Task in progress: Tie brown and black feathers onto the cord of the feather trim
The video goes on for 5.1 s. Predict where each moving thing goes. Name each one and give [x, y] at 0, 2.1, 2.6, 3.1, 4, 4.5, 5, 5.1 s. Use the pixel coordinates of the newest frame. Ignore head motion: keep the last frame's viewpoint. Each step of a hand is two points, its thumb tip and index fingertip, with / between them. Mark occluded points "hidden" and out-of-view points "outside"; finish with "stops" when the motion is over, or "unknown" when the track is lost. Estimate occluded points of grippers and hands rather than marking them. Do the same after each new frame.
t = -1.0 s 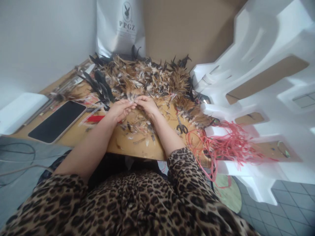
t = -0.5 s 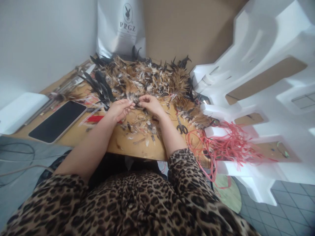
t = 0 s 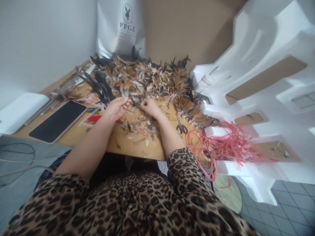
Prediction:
bunch of brown feathers: [127, 91] [126, 89] [127, 91] [130, 93] [129, 95] [132, 92] [135, 95] [135, 94]
left hand: [128, 99]/[127, 99] [131, 102]/[129, 100] [130, 101]/[129, 99] [132, 102]/[132, 101] [132, 106]/[133, 106] [132, 102]/[132, 103] [136, 104]/[135, 105] [136, 104]/[135, 105]
right hand: [142, 106]/[142, 108] [123, 94]/[123, 92] [136, 105]/[135, 101] [136, 103]/[138, 105] [139, 107]/[138, 107] [143, 99]/[144, 100] [136, 103]/[139, 104] [137, 102]/[140, 104]

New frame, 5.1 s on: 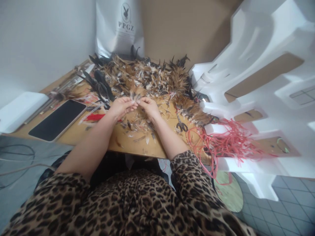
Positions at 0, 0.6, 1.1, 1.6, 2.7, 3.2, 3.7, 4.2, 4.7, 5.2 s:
bunch of brown feathers: [135, 92] [135, 93] [135, 92] [117, 84] [116, 84] [116, 85] [117, 85] [118, 85] [119, 84] [123, 85]
short dark feather: hidden hidden hidden [145, 105] [141, 92] [137, 120] stops
left hand: [136, 103]/[135, 103] [138, 105]/[138, 106] [137, 104]/[137, 105] [122, 91]/[121, 92] [122, 91]/[121, 92] [122, 92]/[121, 93] [124, 93]/[122, 94] [124, 93]/[122, 94] [125, 94]/[123, 96] [129, 96]/[128, 97]
right hand: [137, 100]/[139, 102] [137, 101]/[139, 102] [137, 101]/[138, 102] [149, 101]/[149, 103] [142, 100]/[143, 101] [138, 106]/[137, 107] [141, 100]/[141, 102] [151, 98]/[150, 96] [139, 99]/[139, 101] [139, 104]/[140, 104]

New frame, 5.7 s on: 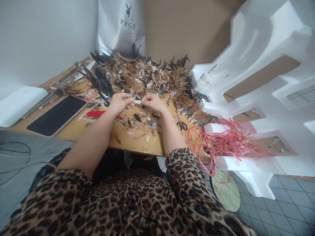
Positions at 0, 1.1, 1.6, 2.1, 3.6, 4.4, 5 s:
right hand: [143, 103]/[142, 103] [134, 96]/[136, 98] [134, 95]/[136, 96] [136, 93]/[137, 95] [136, 97]/[137, 97] [136, 95]/[138, 99] [135, 96]/[139, 100]

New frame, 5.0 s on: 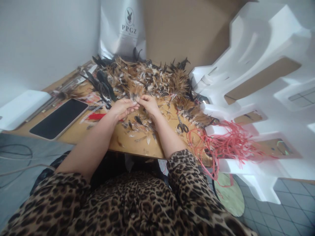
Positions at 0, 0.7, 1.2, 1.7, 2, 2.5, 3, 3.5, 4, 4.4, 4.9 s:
bunch of brown feathers: [134, 92] [134, 92] [132, 90] [130, 90] [131, 91] [133, 91] [137, 92] [137, 92] [138, 91] [130, 87] [130, 86]
left hand: [138, 104]/[137, 104] [137, 105]/[138, 104] [135, 104]/[137, 102] [134, 100]/[134, 99] [135, 102]/[135, 100] [136, 103]/[136, 103] [139, 106]/[138, 106] [137, 106]/[138, 106] [137, 104]/[136, 105] [133, 98]/[133, 98] [133, 98]/[132, 99]
right hand: [136, 99]/[140, 102] [136, 99]/[138, 101] [140, 94]/[140, 98] [136, 102]/[140, 101] [134, 104]/[136, 101] [137, 100]/[137, 100] [135, 98]/[138, 103] [134, 100]/[138, 103] [135, 98]/[137, 102] [157, 94]/[156, 95] [150, 101]/[151, 103]

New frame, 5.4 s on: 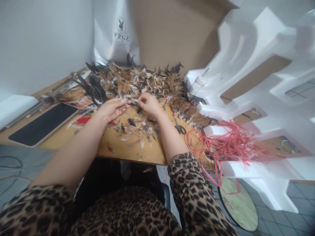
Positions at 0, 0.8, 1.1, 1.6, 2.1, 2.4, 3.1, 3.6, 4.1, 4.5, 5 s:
bunch of brown feathers: [123, 89] [117, 88] [121, 89] [125, 92] [128, 94] [127, 93] [123, 91] [124, 92] [128, 94] [123, 90] [125, 92]
light tan feather: [134, 102] [130, 96] [127, 97] [128, 97] [130, 99] [131, 100] hidden hidden hidden hidden hidden
long black feather: hidden hidden hidden hidden hidden hidden [136, 105] [145, 95] [137, 97] [134, 99] [137, 93]
right hand: [140, 102]/[139, 102] [135, 99]/[136, 100] [129, 97]/[130, 98] [131, 101]/[131, 102] [131, 102]/[131, 103] [135, 100]/[136, 101] [141, 105]/[140, 105] [148, 90]/[152, 94] [139, 91]/[143, 96] [132, 96]/[134, 101] [129, 97]/[134, 103]

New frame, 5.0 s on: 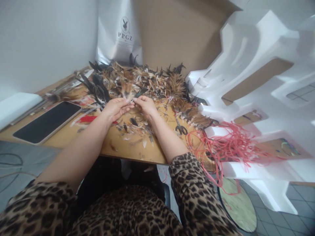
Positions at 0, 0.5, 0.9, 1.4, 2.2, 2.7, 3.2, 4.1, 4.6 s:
bunch of brown feathers: [128, 91] [130, 92] [126, 91] [124, 90] [128, 92] [123, 87] [129, 90] [130, 93] [124, 90]
slender brown feather: hidden hidden hidden [141, 105] [137, 96] [133, 96] hidden hidden hidden
right hand: [132, 96]/[137, 102] [132, 98]/[136, 103] [144, 94]/[145, 96] [144, 105]/[142, 105] [139, 99]/[137, 99] [139, 93]/[139, 100] [132, 97]/[134, 99] [132, 98]/[133, 100] [149, 101]/[147, 101]

